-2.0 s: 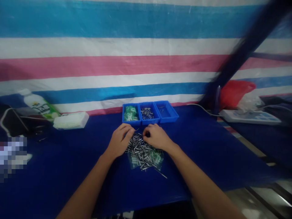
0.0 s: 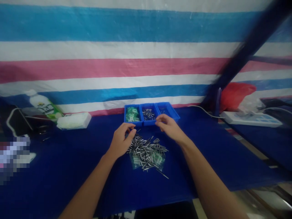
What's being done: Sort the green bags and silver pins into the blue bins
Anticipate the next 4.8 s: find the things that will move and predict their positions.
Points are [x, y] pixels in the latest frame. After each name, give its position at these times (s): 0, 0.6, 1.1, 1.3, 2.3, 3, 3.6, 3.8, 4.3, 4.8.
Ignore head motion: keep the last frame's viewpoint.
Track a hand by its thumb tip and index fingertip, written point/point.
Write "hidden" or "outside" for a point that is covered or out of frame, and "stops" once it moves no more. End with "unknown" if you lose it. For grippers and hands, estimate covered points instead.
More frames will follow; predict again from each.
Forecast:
left hand: [134, 130]/[136, 127] [137, 131]/[138, 131] [141, 137]/[142, 137] [141, 135]/[141, 134] [135, 129]/[138, 131] [136, 130]/[138, 131] [135, 130]/[136, 131] [135, 130]/[136, 131] [128, 131]/[131, 129] [132, 134]/[133, 134]
right hand: [156, 123]/[155, 122] [151, 141]/[151, 140] [148, 135]/[146, 136] [145, 131]/[143, 131] [152, 134]/[150, 134] [152, 125]/[147, 121] [163, 113]/[168, 121] [163, 113]/[165, 119] [145, 132]/[140, 131] [140, 135]/[138, 136]

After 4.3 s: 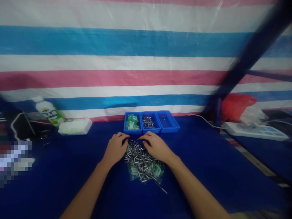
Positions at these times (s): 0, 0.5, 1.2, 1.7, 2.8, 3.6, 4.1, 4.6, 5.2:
small green bag: hidden hidden hidden hidden [127, 150] [134, 136] [133, 137] [135, 137] [137, 136]
left hand: [127, 139]/[130, 137] [131, 142]/[132, 143] [135, 141]/[138, 142] [132, 138]/[136, 142] [124, 144]/[123, 147] [134, 139]/[134, 138] [134, 139]/[134, 139] [135, 139]/[134, 142] [119, 130]/[135, 134]
right hand: [144, 141]/[139, 139] [139, 143]/[137, 145] [136, 141]/[135, 139] [139, 136]/[139, 138] [143, 140]/[143, 139] [137, 139]/[137, 141] [137, 141]/[138, 142] [136, 141]/[138, 141] [143, 136]/[140, 132]

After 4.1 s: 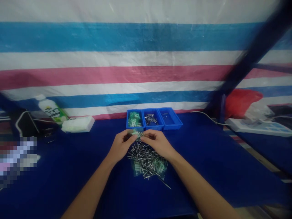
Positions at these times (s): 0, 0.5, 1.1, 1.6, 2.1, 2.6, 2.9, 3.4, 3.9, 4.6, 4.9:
small green bag: [136, 134] [138, 133] [140, 133] [140, 133] [139, 133] [139, 134] [140, 132] [139, 132] [138, 133] [133, 124] hidden
left hand: [137, 135]/[137, 136] [138, 135]/[137, 138] [123, 126]/[138, 131] [134, 133]/[134, 123] [137, 135]/[137, 138] [138, 135]/[137, 138] [134, 131]/[136, 127] [136, 135]/[133, 126] [139, 137]/[135, 126] [136, 124]/[133, 120] [138, 126]/[136, 126]
right hand: [140, 138]/[141, 138] [140, 137]/[141, 138] [147, 133]/[143, 128] [143, 134]/[145, 138] [141, 137]/[142, 140] [140, 137]/[141, 138] [143, 134]/[143, 134] [145, 136]/[142, 125] [142, 135]/[143, 138] [141, 141]/[141, 141] [140, 141]/[140, 142]

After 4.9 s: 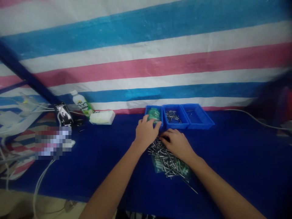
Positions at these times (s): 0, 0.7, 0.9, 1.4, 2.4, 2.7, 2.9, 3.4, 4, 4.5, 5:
silver pin: hidden hidden [170, 130] [191, 121] hidden hidden hidden hidden hidden hidden hidden
left hand: [160, 122]/[156, 121] [160, 126]/[159, 122] [159, 129]/[158, 128] [157, 127]/[158, 127] [156, 128]/[158, 130] [159, 134]/[160, 132] [160, 137]/[160, 137] [159, 138]/[160, 139] [161, 133]/[161, 133] [163, 131]/[160, 133] [166, 134]/[166, 135]
right hand: [161, 137]/[160, 138] [167, 130]/[164, 123] [170, 126]/[169, 122] [193, 115]/[189, 115] [172, 128]/[173, 131] [167, 138]/[166, 137] [167, 139]/[164, 139] [166, 137]/[165, 140] [167, 134]/[163, 128] [165, 136]/[159, 130] [170, 128]/[169, 126]

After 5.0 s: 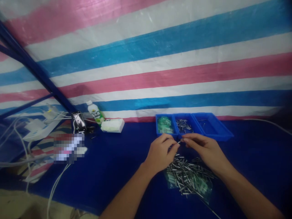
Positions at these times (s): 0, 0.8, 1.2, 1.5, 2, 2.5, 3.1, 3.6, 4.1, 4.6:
silver pin: [179, 142] [176, 141] [175, 141] [182, 138] [197, 134] hidden hidden hidden hidden hidden
silver pin: hidden hidden hidden hidden hidden hidden [177, 145] [179, 141] [185, 142] [188, 138]
left hand: [179, 144]/[179, 145] [171, 143]/[174, 146] [169, 143]/[172, 145] [171, 139]/[173, 140] [166, 136]/[168, 135] [164, 141]/[166, 141] [172, 142]/[172, 140] [176, 142]/[176, 145] stops
right hand: [183, 138]/[182, 136] [182, 140]/[181, 139] [180, 140]/[178, 140] [188, 134]/[188, 139] [197, 128]/[201, 136] [182, 149]/[175, 147] [185, 143]/[182, 145] [183, 141]/[179, 138] [189, 135]/[192, 144] [193, 131]/[199, 143]

